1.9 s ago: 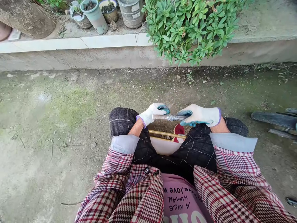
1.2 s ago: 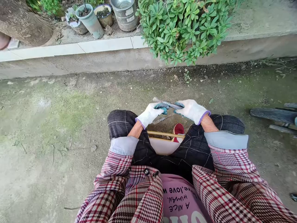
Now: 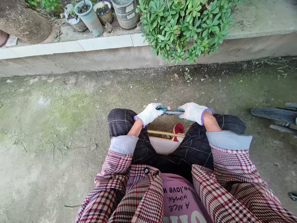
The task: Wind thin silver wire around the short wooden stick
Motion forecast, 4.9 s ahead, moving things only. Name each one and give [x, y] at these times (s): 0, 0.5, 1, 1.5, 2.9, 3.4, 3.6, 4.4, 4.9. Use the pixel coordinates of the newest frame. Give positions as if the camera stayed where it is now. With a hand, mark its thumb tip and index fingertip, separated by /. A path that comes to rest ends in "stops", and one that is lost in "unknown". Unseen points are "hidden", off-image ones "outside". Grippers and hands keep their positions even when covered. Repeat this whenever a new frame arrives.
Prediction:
thick wooden stick with wire coil: [174, 113] [172, 115] [174, 112] [173, 100] [189, 87] [175, 97] [179, 93] [175, 94] [171, 99]
thin wooden stick: hidden hidden hidden [173, 113] [172, 105] [168, 118] [167, 119] [165, 123] [163, 125]
thin silver wire: [171, 113] [169, 115] [172, 112] [170, 98] [188, 83] [173, 95] [177, 90] [173, 91] [168, 97]
left hand: [163, 112]/[166, 111] [159, 111]/[160, 111] [165, 113]/[166, 114] [166, 111]/[170, 110] [165, 110]/[164, 95] [169, 111]/[173, 102] [168, 108]/[170, 108] [166, 111]/[168, 110] [167, 113]/[169, 112]
right hand: [180, 116]/[180, 116] [177, 119]/[177, 119] [179, 116]/[179, 116] [173, 107]/[175, 108] [186, 100]/[183, 96] [173, 108]/[176, 106] [174, 104]/[175, 101] [173, 103]/[175, 101] [173, 109]/[175, 108]

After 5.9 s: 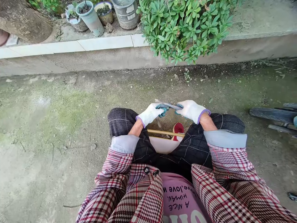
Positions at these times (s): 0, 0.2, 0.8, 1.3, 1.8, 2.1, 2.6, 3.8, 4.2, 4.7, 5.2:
thick wooden stick with wire coil: [172, 106] [173, 97] [170, 119] [172, 108] [172, 99] [175, 95] [187, 89] [237, 78] [242, 70] [174, 101] [176, 97]
thin wooden stick: [159, 123] [160, 125] [160, 126] [161, 126] [157, 101] [166, 109] [172, 109] [152, 95] [167, 99] stops
thin silver wire: [169, 105] [170, 95] [167, 119] [170, 108] [170, 97] [172, 92] [185, 84] [242, 74] [246, 64] [172, 98] [174, 94]
left hand: [164, 111]/[168, 110] [166, 111]/[169, 110] [163, 112]/[163, 112] [163, 113]/[168, 111] [164, 111]/[169, 109] [166, 109]/[164, 96] [173, 111]/[171, 108] [145, 91]/[160, 96] [129, 92]/[141, 90] [175, 116]/[177, 107] [166, 110]/[166, 110]
right hand: [176, 112]/[177, 113] [173, 106]/[175, 105] [177, 124]/[179, 123] [177, 113]/[178, 113] [171, 107]/[174, 106] [172, 105]/[174, 104] [182, 99]/[185, 103] [228, 92]/[218, 105] [230, 77]/[227, 86] [171, 110]/[176, 110] [174, 106]/[176, 104]

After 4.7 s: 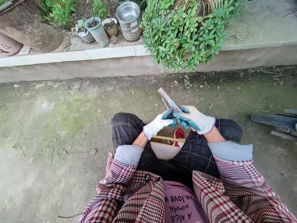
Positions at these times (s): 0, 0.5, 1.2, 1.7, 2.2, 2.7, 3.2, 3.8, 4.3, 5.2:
thick wooden stick with wire coil: [175, 107] [177, 103] [174, 120] [177, 112] [170, 121] [171, 116] [175, 105] [171, 123] [175, 103] [173, 114]
thin silver wire: [173, 104] [175, 100] [173, 119] [174, 110] [168, 121] [169, 116] [172, 103] [169, 123] [172, 101] [170, 114]
left hand: [176, 121]/[178, 113] [167, 116]/[167, 116] [166, 122]/[168, 122] [167, 119]/[169, 119] [160, 115]/[161, 116] [163, 115]/[164, 116] [167, 116]/[168, 117] [161, 113]/[161, 113] [166, 114]/[169, 115] [165, 116]/[166, 116]
right hand: [172, 115]/[177, 116] [175, 112]/[177, 110] [179, 124]/[180, 124] [178, 120]/[177, 119] [179, 126]/[181, 126] [175, 121]/[176, 121] [173, 112]/[175, 111] [179, 128]/[182, 126] [175, 111]/[176, 111] [178, 119]/[179, 119]

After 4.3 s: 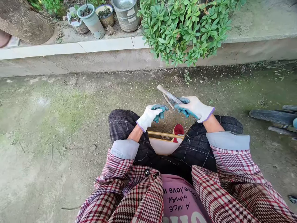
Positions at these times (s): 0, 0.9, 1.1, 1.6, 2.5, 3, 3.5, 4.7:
thick wooden stick with wire coil: [174, 99] [171, 110] [172, 104] [172, 116] [172, 104] [173, 108] [170, 120] [173, 128]
thin silver wire: [171, 97] [169, 110] [169, 102] [171, 116] [169, 102] [172, 106] [168, 120] [170, 128]
left hand: [165, 110]/[168, 111] [163, 112]/[164, 112] [169, 115]/[171, 115] [161, 109]/[160, 109] [168, 115]/[170, 115] [161, 108]/[160, 109] [158, 110]/[158, 111] [157, 107]/[158, 107]
right hand: [173, 107]/[175, 107] [177, 116]/[177, 116] [174, 111]/[174, 110] [177, 123]/[177, 119] [173, 111]/[175, 111] [175, 117]/[174, 114] [178, 124]/[181, 122] [182, 132]/[183, 131]

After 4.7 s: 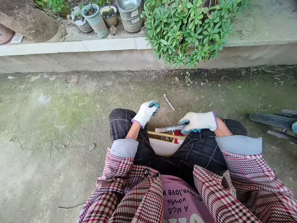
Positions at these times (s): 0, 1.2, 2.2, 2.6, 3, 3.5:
thick wooden stick with wire coil: [174, 128] [192, 88] [203, 81] [229, 95] [241, 106] [236, 101]
thin silver wire: [171, 128] [191, 85] [204, 78] [228, 96] [239, 106] [233, 104]
left hand: [158, 107]/[159, 107] [165, 111]/[170, 107] [170, 118]/[172, 113] [180, 130]/[173, 132] [180, 138]/[167, 136] [178, 138]/[176, 137]
right hand: [182, 133]/[184, 132] [189, 99]/[188, 98] [191, 98]/[186, 94] [192, 114]/[195, 114] [196, 120]/[200, 120] [185, 120]/[190, 119]

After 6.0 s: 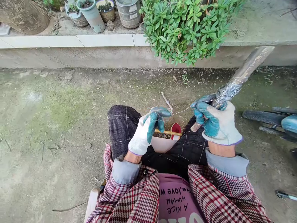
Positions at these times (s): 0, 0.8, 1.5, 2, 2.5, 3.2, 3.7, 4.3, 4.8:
thick wooden stick with wire coil: [231, 90] [271, 82] [283, 86] [180, 114] [244, 91] [244, 82] [257, 86] [205, 95] [192, 99]
thin silver wire: [229, 92] [280, 76] [294, 79] [180, 115] [243, 93] [241, 86] [256, 86] [205, 94] [192, 97]
left hand: [157, 111]/[166, 117] [160, 119]/[159, 110] [154, 114]/[151, 115] [156, 118]/[153, 116] [142, 123]/[139, 120] [190, 138]/[187, 120] [154, 107]/[159, 113] [175, 128]/[177, 128] [164, 132]/[164, 130]
right hand: [196, 102]/[200, 102] [231, 90]/[236, 89] [241, 94]/[250, 89] [168, 134]/[166, 121] [211, 99]/[213, 102] [206, 97]/[208, 101] [219, 97]/[223, 98] [188, 100]/[191, 100] [188, 105]/[190, 102]

